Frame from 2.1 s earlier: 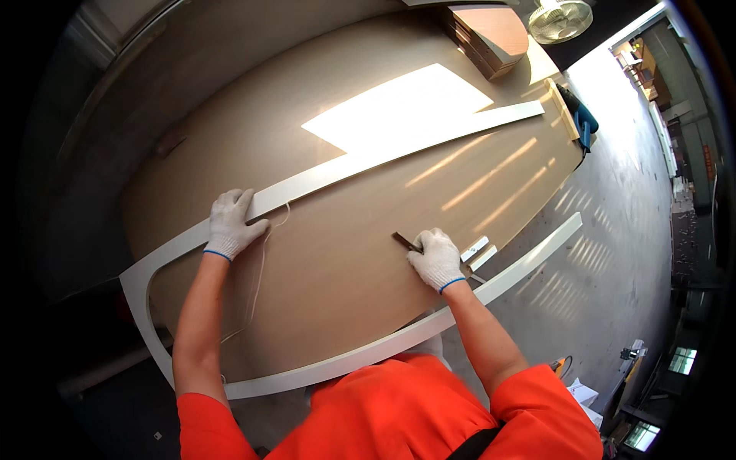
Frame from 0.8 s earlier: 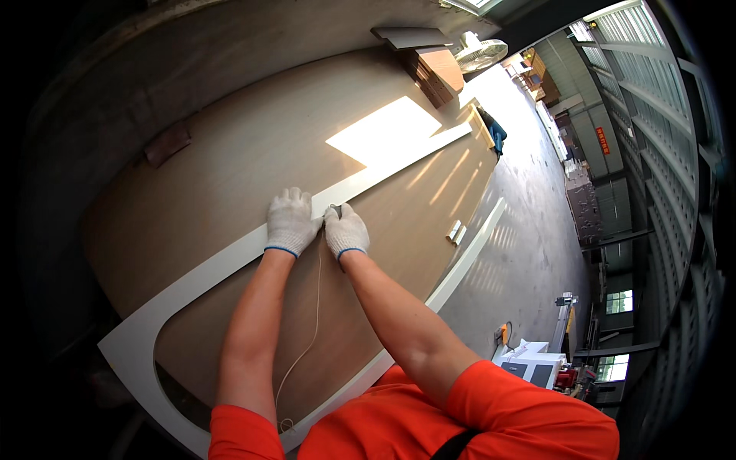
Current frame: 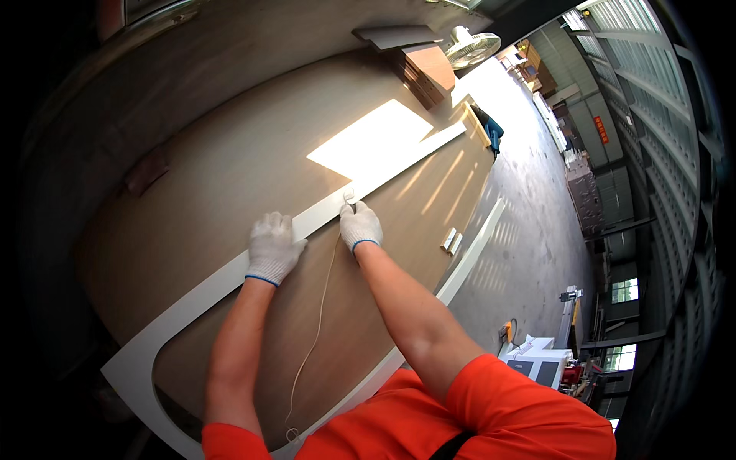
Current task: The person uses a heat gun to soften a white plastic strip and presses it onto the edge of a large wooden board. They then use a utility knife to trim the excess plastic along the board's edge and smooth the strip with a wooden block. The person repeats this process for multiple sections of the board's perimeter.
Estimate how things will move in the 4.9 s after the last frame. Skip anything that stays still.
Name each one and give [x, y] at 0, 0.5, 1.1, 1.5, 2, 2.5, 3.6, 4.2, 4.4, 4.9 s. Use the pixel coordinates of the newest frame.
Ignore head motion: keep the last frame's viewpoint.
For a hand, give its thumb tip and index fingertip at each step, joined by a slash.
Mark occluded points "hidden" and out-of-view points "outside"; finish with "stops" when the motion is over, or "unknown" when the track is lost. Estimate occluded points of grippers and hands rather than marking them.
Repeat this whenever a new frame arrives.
white U-shaped arched board: [313, 219] [309, 222] [293, 232] [289, 227] [338, 197] [331, 206] [319, 208] [310, 217] [307, 219] [305, 221]
wide slotted metal scraper blade: [352, 207] [382, 186] [416, 158] [412, 169] [419, 161] [427, 154] [437, 147] [445, 142] [448, 140] [454, 136]
left hand: [304, 243]/[287, 225] [296, 249]/[283, 226] [288, 254]/[277, 227] [288, 251]/[277, 224] [367, 198]/[350, 181] [364, 200]/[351, 180] [356, 202]/[349, 181] [351, 206]/[349, 181] [351, 205]/[350, 180] [349, 209]/[345, 184]
right hand: [347, 205]/[353, 210] [378, 182]/[381, 183] [415, 153]/[415, 162] [409, 165]/[412, 171] [416, 161]/[415, 165] [427, 152]/[425, 159] [436, 147]/[435, 154] [443, 140]/[443, 147] [446, 139]/[445, 145] [453, 136]/[451, 141]

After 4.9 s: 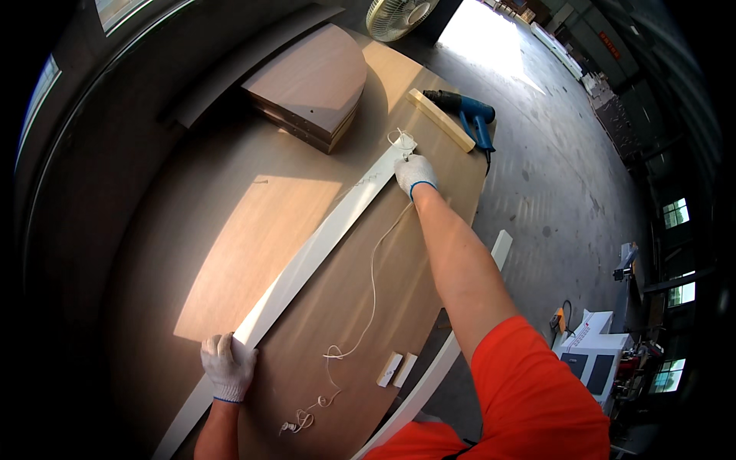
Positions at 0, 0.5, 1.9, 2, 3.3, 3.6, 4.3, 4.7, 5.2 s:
white U-shaped arched board: [267, 310] [265, 320] [259, 304] [258, 305] [196, 323] [196, 323] [195, 338] [321, 246] [321, 246]
wide slotted metal scraper blade: [405, 159] [417, 146] [369, 174] [367, 173] outside outside outside outside [498, 399]
long thin white plastic trimming: [374, 299] [374, 299] [335, 318] [335, 319] outside hidden hidden hidden hidden
left hand: [251, 354]/[230, 336] [252, 358]/[230, 339] [251, 348]/[229, 333] [251, 348]/[229, 332] outside unknown
right hand: [401, 161]/[404, 165] [410, 147]/[415, 152] [366, 182]/[371, 171] [363, 182]/[367, 171] outside outside outside outside [504, 394]/[497, 395]

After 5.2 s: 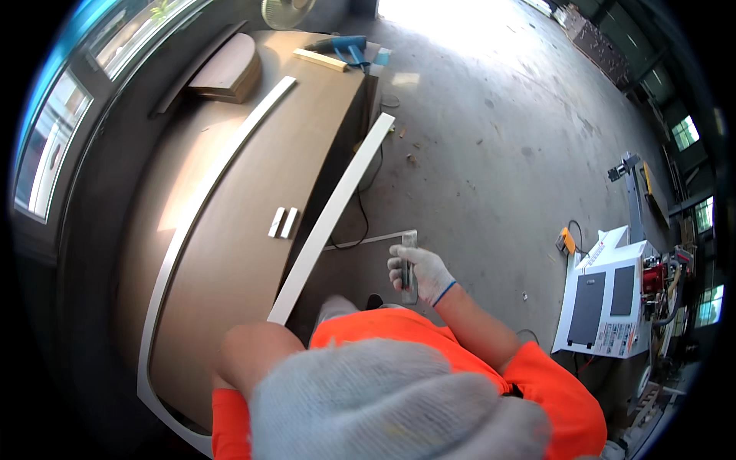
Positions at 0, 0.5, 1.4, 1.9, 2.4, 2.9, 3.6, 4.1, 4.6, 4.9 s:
wide slotted metal scraper blade: [409, 267] [431, 136] [387, 42] [359, 57] [362, 65] stops
blue heat gun: [347, 46] [347, 46] [380, 26] [361, 43] stops
left hand: [479, 437]/[495, 433] [453, 97]/[449, 85] [340, 88]/[323, 72] [341, 92]/[322, 77] [346, 90]/[328, 72] [347, 91]/[328, 74] [343, 89]/[325, 71] stops
right hand: [398, 249]/[395, 253] [425, 137]/[424, 139] [383, 42]/[389, 44] [363, 56]/[366, 51] [351, 76]/[351, 79] [352, 79]/[354, 81] [368, 81]/[368, 84] [373, 81]/[370, 80] [380, 83]/[380, 84] [380, 82]/[380, 84]

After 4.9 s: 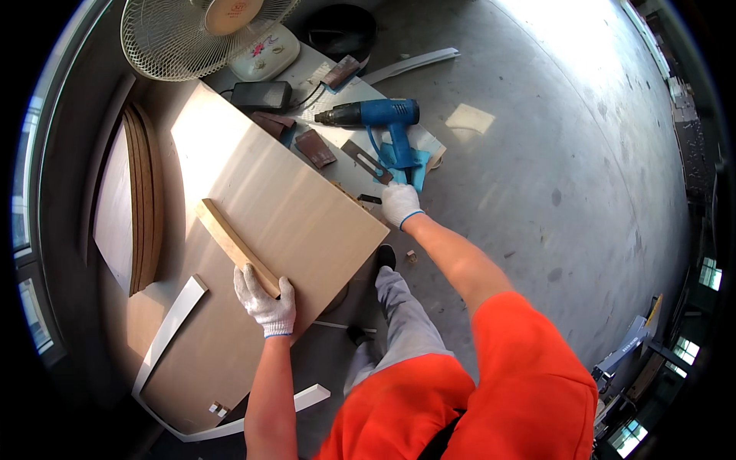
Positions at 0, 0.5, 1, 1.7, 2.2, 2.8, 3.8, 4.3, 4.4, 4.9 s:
white U-shaped arched board: [161, 339] [161, 339] [161, 339] [161, 339] [161, 339] [161, 339] [155, 348] [145, 346] [144, 344] [151, 345]
narrow dark knife blade: [370, 199] [424, 216] [306, 402] [242, 421] [225, 421] [248, 420] [259, 404] [239, 404] [236, 401] [251, 410]
left hand: [280, 282]/[246, 265] [292, 273]/[244, 264] [310, 418]/[299, 404] [246, 443]/[248, 441] [200, 411]/[200, 409] [222, 432]/[227, 428] [224, 428]/[228, 423] [209, 426]/[213, 420] stops
right hand: [389, 200]/[389, 200] [425, 228]/[424, 226] [317, 412]/[311, 406] [240, 427]/[242, 424] [229, 428]/[232, 426] [248, 421]/[250, 422] [257, 405]/[258, 405] [235, 405]/[236, 407] [233, 404]/[234, 405] [249, 412]/[249, 412]

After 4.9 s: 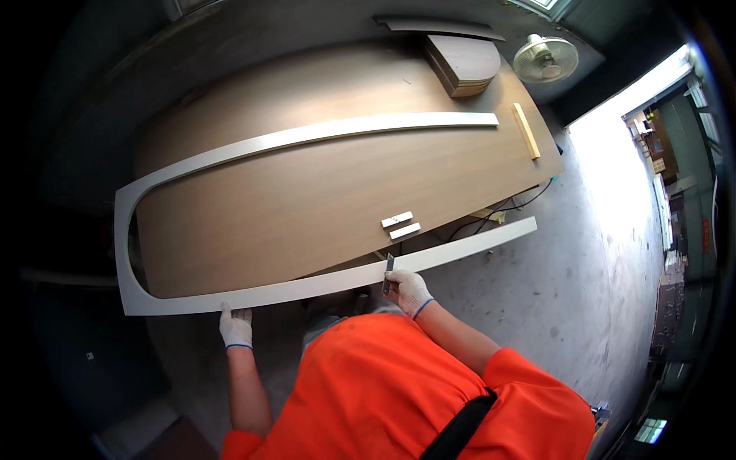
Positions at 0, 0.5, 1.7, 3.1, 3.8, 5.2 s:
white U-shaped arched board: [316, 131] [288, 147] [315, 126] [359, 137] [390, 130] [389, 136]
narrow dark knife blade: [389, 273] [352, 266] [322, 294] hidden hidden [530, 242]
left hand: [220, 301]/[231, 296] [225, 314]/[237, 309] [395, 295]/[389, 290] [426, 290]/[429, 283] [449, 281]/[450, 277] [490, 259]/[490, 257]
right hand: [388, 273]/[386, 273] [353, 273]/[354, 272] [324, 295]/[318, 297] [522, 233]/[517, 240] [531, 244]/[527, 248] [535, 243]/[529, 239]

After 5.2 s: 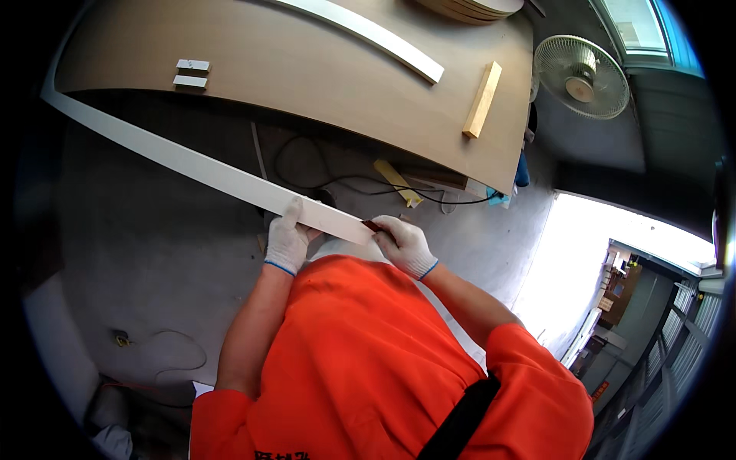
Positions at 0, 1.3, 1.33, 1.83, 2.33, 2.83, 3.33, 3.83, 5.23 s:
white U-shaped arched board: [316, 9] outside outside outside outside outside outside outside outside
narrow dark knife blade: [373, 227] [360, 235] [360, 235] [375, 228] [253, 144] [96, 97] [147, 124] [159, 122] hidden
left hand: [294, 198]/[305, 200] [308, 194]/[305, 191] [308, 194]/[305, 191] [298, 186]/[299, 187] [161, 148]/[181, 140] [174, 142]/[191, 135] [208, 166]/[217, 162] [103, 133]/[116, 129] [105, 144]/[116, 140]
right hand: [380, 233]/[375, 221] [375, 242]/[364, 233] [375, 243]/[364, 234] [388, 234]/[380, 221] [251, 149]/[247, 145] [102, 91]/[96, 96] [149, 127]/[153, 128] [156, 123]/[161, 128] [109, 108]/[100, 113]

